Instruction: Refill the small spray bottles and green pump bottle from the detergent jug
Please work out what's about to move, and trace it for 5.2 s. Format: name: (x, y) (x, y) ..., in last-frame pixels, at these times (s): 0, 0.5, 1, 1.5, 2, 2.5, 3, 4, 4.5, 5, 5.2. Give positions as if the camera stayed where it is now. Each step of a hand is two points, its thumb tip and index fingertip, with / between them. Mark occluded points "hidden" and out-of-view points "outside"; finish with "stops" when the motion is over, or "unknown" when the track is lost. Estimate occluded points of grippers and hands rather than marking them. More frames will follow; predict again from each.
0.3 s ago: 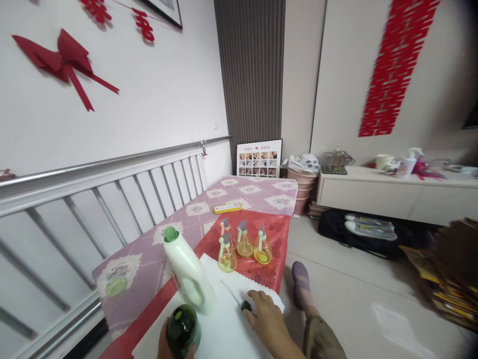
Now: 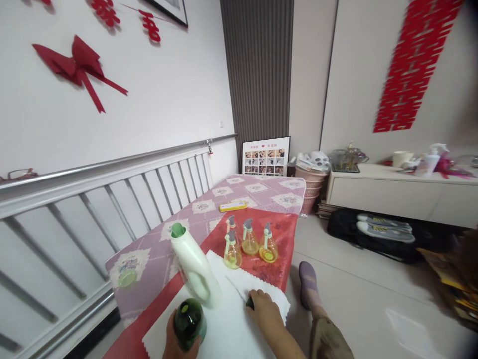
dark green pump bottle: (190, 323) (207, 331) (224, 340) (226, 340) (228, 340) (227, 344) (227, 340) (223, 343) (219, 343) (216, 344) (215, 342)
dark pump head with white tube: (250, 302) (254, 315) (253, 316) (251, 307) (214, 315) (219, 317) (224, 319) (222, 322) (217, 317) (213, 320) (212, 318)
right hand: (253, 308)/(247, 300) (250, 317)/(247, 304) (250, 324)/(247, 312) (255, 315)/(239, 312) (221, 313)/(213, 320) (217, 333)/(207, 326) (234, 326)/(229, 310) (219, 335)/(219, 321) (215, 339)/(215, 298) (211, 335)/(214, 324) (210, 344)/(212, 306)

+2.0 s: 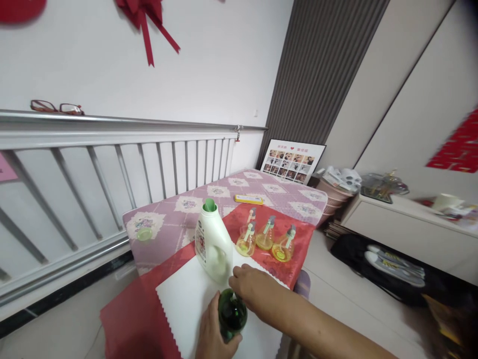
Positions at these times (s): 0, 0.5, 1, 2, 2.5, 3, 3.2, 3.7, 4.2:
dark green pump bottle: (232, 314) (231, 318) (231, 314) (227, 315) (225, 315) (224, 315) (223, 313) (222, 313) (223, 317)
left hand: (228, 334)/(215, 296) (229, 336)/(217, 296) (228, 337)/(215, 297) (228, 329)/(215, 296) (229, 324)/(215, 291) (230, 323)/(216, 289) (230, 324)/(214, 290) (226, 324)/(211, 289) (226, 327)/(212, 294)
right hand: (247, 293)/(237, 296) (236, 308)/(227, 299) (252, 307)/(247, 292) (234, 309)/(235, 298) (233, 312)/(234, 278) (228, 307)/(233, 299) (228, 315)/(231, 283) (231, 315)/(234, 296) (230, 311)/(233, 299)

